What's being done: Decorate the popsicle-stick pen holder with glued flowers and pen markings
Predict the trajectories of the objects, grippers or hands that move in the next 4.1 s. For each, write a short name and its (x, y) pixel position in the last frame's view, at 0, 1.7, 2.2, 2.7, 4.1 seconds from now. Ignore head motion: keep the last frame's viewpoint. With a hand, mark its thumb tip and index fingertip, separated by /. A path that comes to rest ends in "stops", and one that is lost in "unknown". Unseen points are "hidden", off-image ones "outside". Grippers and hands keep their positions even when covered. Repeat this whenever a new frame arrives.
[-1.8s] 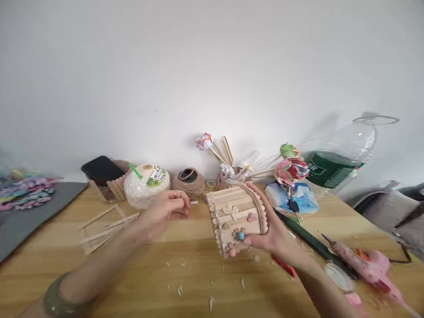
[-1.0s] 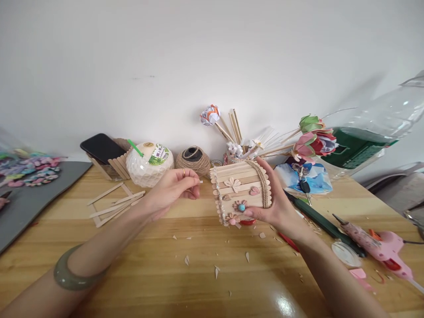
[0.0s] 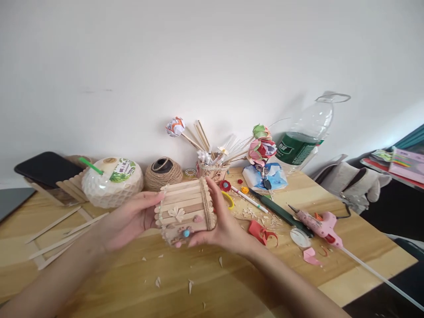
popsicle-stick pen holder: (187, 212) (241, 214) (260, 208) (268, 206) (268, 206)
pink hot glue gun: (319, 227) (366, 207) (351, 230) hidden (340, 241)
left hand: (167, 191)/(176, 200) (234, 206)/(238, 189) (254, 207)/(253, 191) (258, 206)/(258, 194) (261, 208)/(256, 194)
right hand: (190, 247)/(207, 175) (354, 211)/(331, 200) (351, 238)/(319, 228) unknown

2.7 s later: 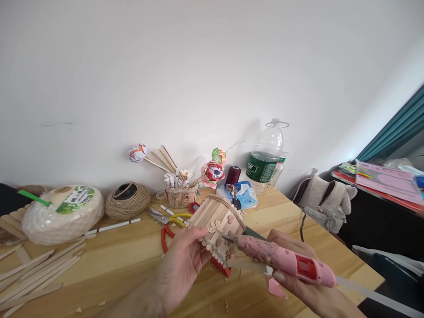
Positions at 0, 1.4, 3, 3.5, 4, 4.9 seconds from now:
popsicle-stick pen holder: (217, 228) (218, 228) (170, 238) (133, 230) (114, 217) (111, 216)
pink hot glue gun: hidden (281, 261) (293, 236) (291, 231) stops
left hand: (206, 229)/(209, 216) (209, 231)/(210, 215) (156, 231)/(167, 212) (119, 234)/(132, 213) (106, 221)/(117, 203) (105, 218)/(116, 201)

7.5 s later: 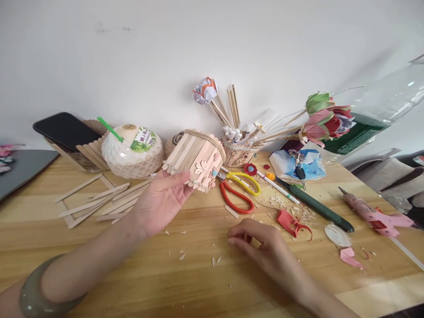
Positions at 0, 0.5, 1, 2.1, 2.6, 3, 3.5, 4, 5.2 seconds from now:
small wooden petal piece: (182, 256) (182, 256) (183, 255) (217, 196) (211, 182) (212, 183) (209, 182) (209, 181) (210, 187)
left hand: (192, 169)/(190, 145) (191, 168)/(190, 146) (191, 166)/(189, 145) (195, 171)/(197, 150) (199, 177)/(197, 151) (200, 176)/(198, 151) (197, 176)/(195, 149) (198, 176)/(198, 147) (197, 175)/(200, 145)
right hand: (232, 237)/(229, 243) (214, 251)/(209, 260) (188, 249)/(189, 257) (221, 195)/(220, 203) (218, 181)/(216, 186) (220, 182)/(216, 187) (215, 183)/(214, 186) (217, 184)/(212, 185) (217, 189)/(215, 191)

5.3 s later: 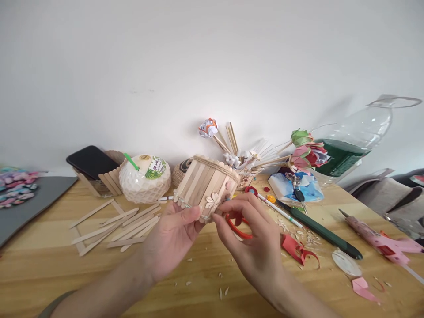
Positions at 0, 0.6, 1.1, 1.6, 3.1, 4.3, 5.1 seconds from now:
popsicle-stick pen holder: (207, 188) (202, 185) (201, 185) (201, 185) (200, 183) (204, 186) (207, 188)
small wooden petal piece: (213, 215) (217, 206) (216, 207) (215, 206) (214, 203) (221, 202) (213, 205)
left hand: (205, 204)/(204, 176) (207, 205)/(199, 169) (209, 203)/(201, 169) (209, 206)/(202, 173) (206, 204)/(200, 172) (200, 202)/(196, 172) (201, 203)/(200, 174)
right hand: (219, 214)/(218, 216) (221, 204)/(220, 214) (218, 206)/(219, 212) (217, 204)/(219, 212) (216, 200)/(217, 207) (227, 205)/(222, 210) (221, 210)/(216, 210)

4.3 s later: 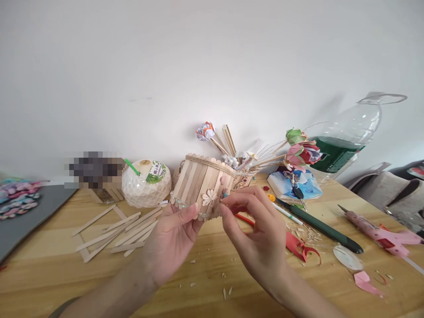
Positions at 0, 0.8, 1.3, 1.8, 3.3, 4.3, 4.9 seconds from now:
popsicle-stick pen holder: (203, 187) (205, 189) (206, 189) (206, 190) (212, 196) (224, 221) (219, 221)
left hand: (199, 203)/(195, 175) (200, 204)/(198, 176) (200, 205)/(198, 176) (198, 205)/(197, 179) (196, 210)/(198, 184) (198, 193)/(215, 188) (211, 218)/(217, 202)
right hand: (225, 205)/(221, 209) (220, 210)/(214, 210) (220, 212)/(214, 210) (233, 210)/(224, 207) (227, 221)/(217, 213) (236, 205)/(240, 167) (222, 215)/(218, 188)

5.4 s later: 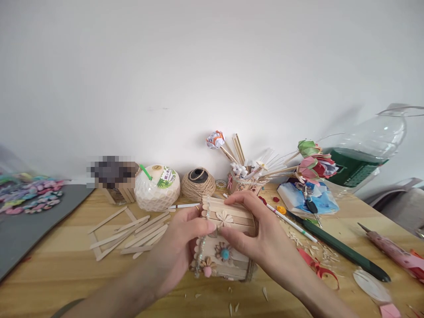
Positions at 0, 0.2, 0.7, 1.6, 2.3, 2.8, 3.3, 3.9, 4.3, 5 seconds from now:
left hand: (220, 224)/(225, 215) (223, 224)/(226, 215) (223, 227)/(225, 216) (224, 225)/(227, 216) (219, 222)/(227, 213) (224, 224)/(227, 218) (210, 220)/(222, 208) (220, 223)/(223, 213) (228, 228)/(225, 217) (226, 233)/(226, 218)

